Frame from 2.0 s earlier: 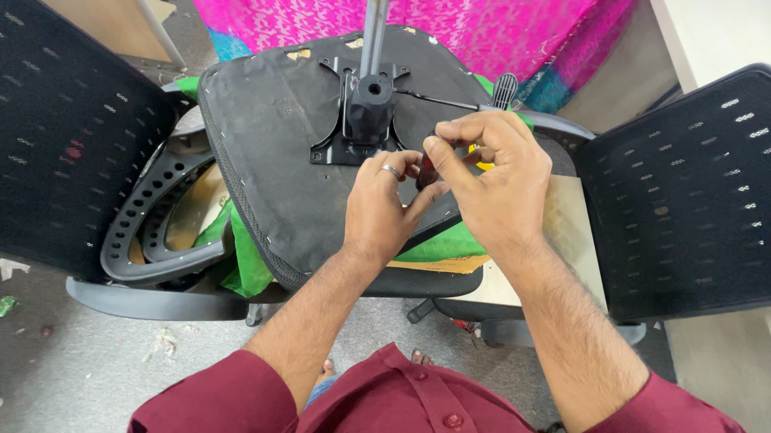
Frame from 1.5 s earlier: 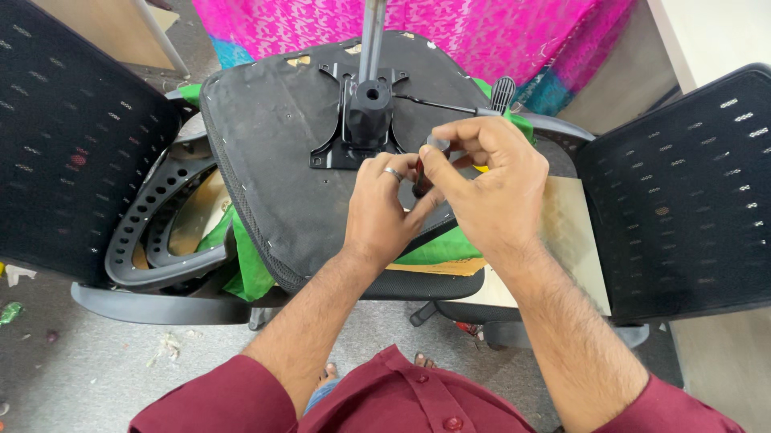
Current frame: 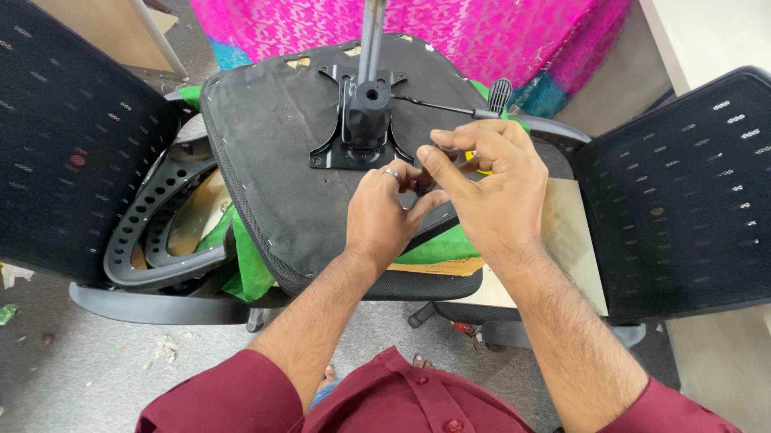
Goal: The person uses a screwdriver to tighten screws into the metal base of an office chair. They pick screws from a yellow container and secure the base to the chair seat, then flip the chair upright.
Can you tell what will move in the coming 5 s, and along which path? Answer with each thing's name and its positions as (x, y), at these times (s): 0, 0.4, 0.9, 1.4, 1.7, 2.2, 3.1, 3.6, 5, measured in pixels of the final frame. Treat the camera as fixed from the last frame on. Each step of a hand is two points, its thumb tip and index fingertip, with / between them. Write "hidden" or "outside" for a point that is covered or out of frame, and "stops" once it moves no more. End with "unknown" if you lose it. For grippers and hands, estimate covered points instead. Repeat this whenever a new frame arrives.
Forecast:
red and black screwdriver: (426, 176) (427, 177) (429, 174) (428, 171) (426, 174) (429, 172) (439, 166) (442, 156) (458, 180)
left hand: (442, 197)/(419, 186) (439, 197)/(417, 182) (439, 197)/(425, 172) (437, 196)/(419, 172) (437, 198)/(415, 184) (437, 193)/(420, 175) (449, 187)/(436, 165) (443, 191)/(432, 169) (417, 216)/(409, 191)
right hand: (433, 154)/(442, 134) (432, 156)/(437, 132) (444, 153)/(446, 130) (439, 150)/(447, 128) (435, 153)/(442, 135) (436, 153)/(442, 132) (445, 144)/(456, 114) (437, 158)/(452, 116) (459, 163)/(488, 140)

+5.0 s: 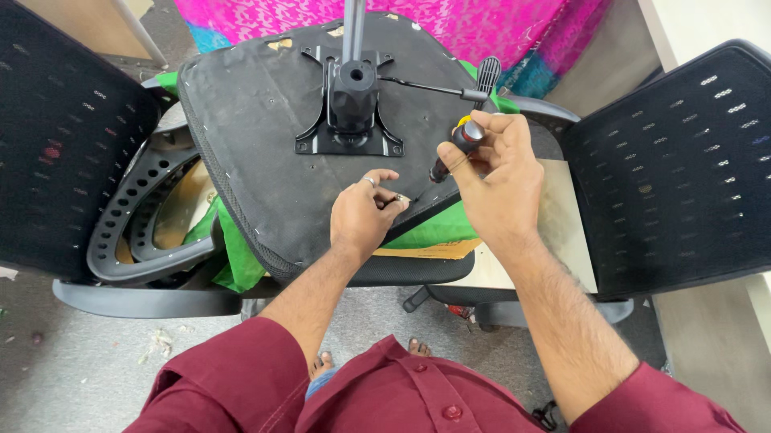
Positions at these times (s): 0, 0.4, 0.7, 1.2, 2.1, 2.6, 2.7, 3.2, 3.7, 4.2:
red and black screwdriver: (443, 166) (440, 167) (439, 165) (438, 168) (439, 165) (477, 159) (447, 181) (433, 197) (488, 229) (531, 177)
yellow container of screws: (467, 123) (467, 123) (467, 123) (467, 123) (467, 123) (467, 123) (467, 123) (467, 123) (467, 123) (482, 132)
small metal screw: (398, 198) (403, 198) (402, 196) (402, 197) (394, 194) (402, 184) (405, 185) (406, 191) (441, 180) hidden
left hand: (403, 204)/(394, 178) (406, 201)/(403, 178) (411, 203)/(400, 181) (407, 203)/(402, 189) (412, 196)/(391, 203) (401, 194)/(401, 183) (402, 195)/(403, 186) (401, 195)/(411, 193) (407, 192)/(408, 194) (402, 187)/(401, 191)
right hand: (444, 148)/(474, 123) (440, 151)/(471, 126) (435, 154)/(465, 127) (434, 155)/(463, 126) (436, 150)/(466, 123) (441, 150)/(453, 147) (417, 180)/(426, 175) (410, 197)/(417, 187) (450, 181)/(461, 173) (498, 125)/(509, 118)

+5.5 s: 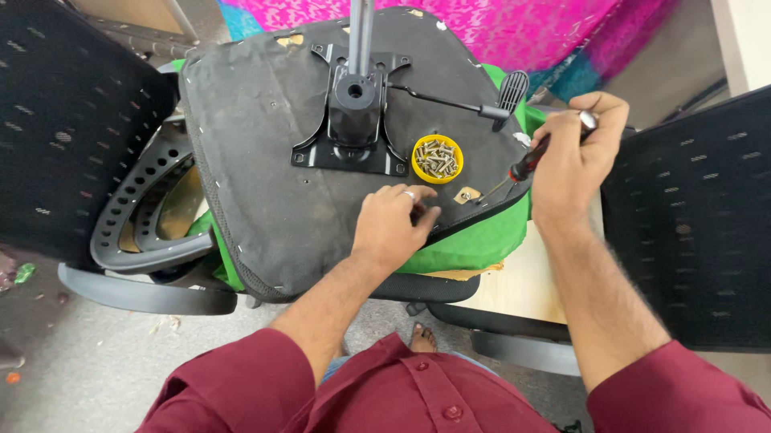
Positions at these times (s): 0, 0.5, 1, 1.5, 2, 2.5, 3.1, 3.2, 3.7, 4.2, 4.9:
red and black screwdriver: (528, 164) (528, 159) (520, 161) (521, 160) (513, 156) (504, 161) (502, 161) (501, 159) (498, 153) (503, 151) (511, 154)
left hand: (435, 212)/(432, 198) (463, 196)/(463, 193) (462, 197)/(459, 192) (460, 197)/(459, 189) (460, 199)/(462, 190) (457, 200)/(461, 195) (458, 200)/(462, 193) (461, 199)/(464, 191) (464, 198)/(460, 192) stops
right hand: (563, 110)/(576, 103) (524, 144)/(582, 105) (516, 147)/(574, 111) (517, 150)/(572, 113) (503, 157)/(543, 110) (517, 150)/(539, 113) (517, 145)/(542, 111) (516, 142)/(537, 105) (513, 129)/(530, 101) (529, 120)/(535, 101) (531, 123)/(543, 113)

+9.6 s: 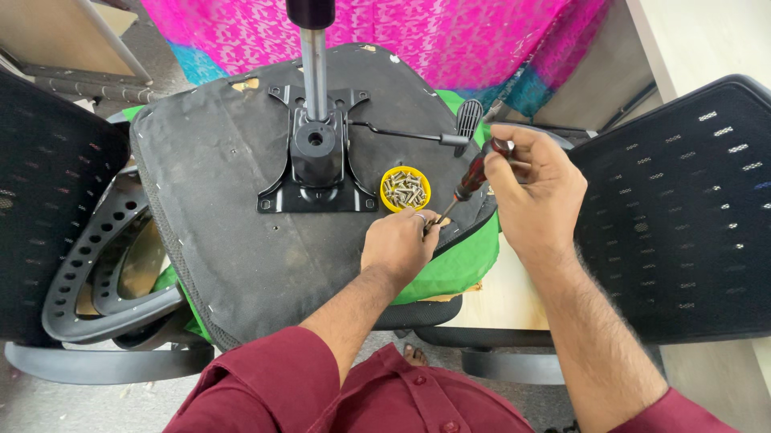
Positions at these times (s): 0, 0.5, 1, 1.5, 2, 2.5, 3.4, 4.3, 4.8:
red and black screwdriver: (469, 183) (466, 186) (464, 188) (473, 187) (481, 189) (482, 195) (519, 184) (558, 132) (547, 125)
black chair seat with metal base: (304, 194) (304, 194) (304, 194) (304, 194) (304, 194) (304, 194) (305, 190) (324, 177) (320, 179)
left hand: (436, 227)/(433, 222) (441, 228)/(435, 223) (437, 229)/(433, 224) (439, 230)/(434, 222) (432, 221)/(425, 223) (415, 214)/(410, 211) (440, 229)/(436, 222) (491, 210)/(490, 176) (497, 209)/(493, 176)
right hand: (487, 154)/(495, 130) (484, 157)/(490, 134) (474, 168)/(487, 134) (491, 160)/(505, 136) (505, 164)/(522, 143) (504, 170)/(520, 150) (536, 175)/(575, 148) (565, 118)/(594, 93) (554, 106)/(568, 82)

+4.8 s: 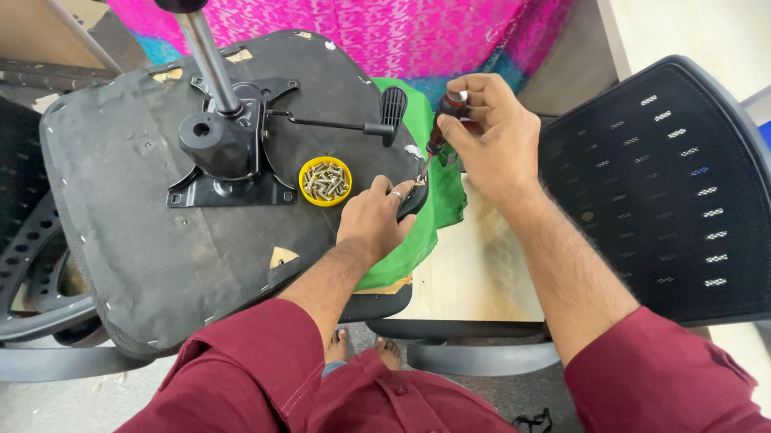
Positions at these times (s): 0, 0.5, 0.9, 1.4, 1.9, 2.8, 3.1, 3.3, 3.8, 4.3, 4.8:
left hand: (410, 219)/(409, 184) (404, 221)/(405, 191) (400, 223)/(405, 199) (406, 220)/(410, 198) (419, 192)/(416, 172) (422, 183)/(418, 176) (425, 180)/(419, 174) (426, 177)/(421, 172) (432, 179)/(416, 178) (430, 175)/(423, 168) (432, 177)/(425, 168)
right hand: (443, 116)/(456, 90) (438, 114)/(453, 91) (439, 121)/(453, 100) (448, 120)/(459, 100) (454, 120)/(461, 97) (454, 122)/(465, 102) (452, 130)/(464, 100) (447, 131)/(460, 101) (455, 124)/(465, 93) stops

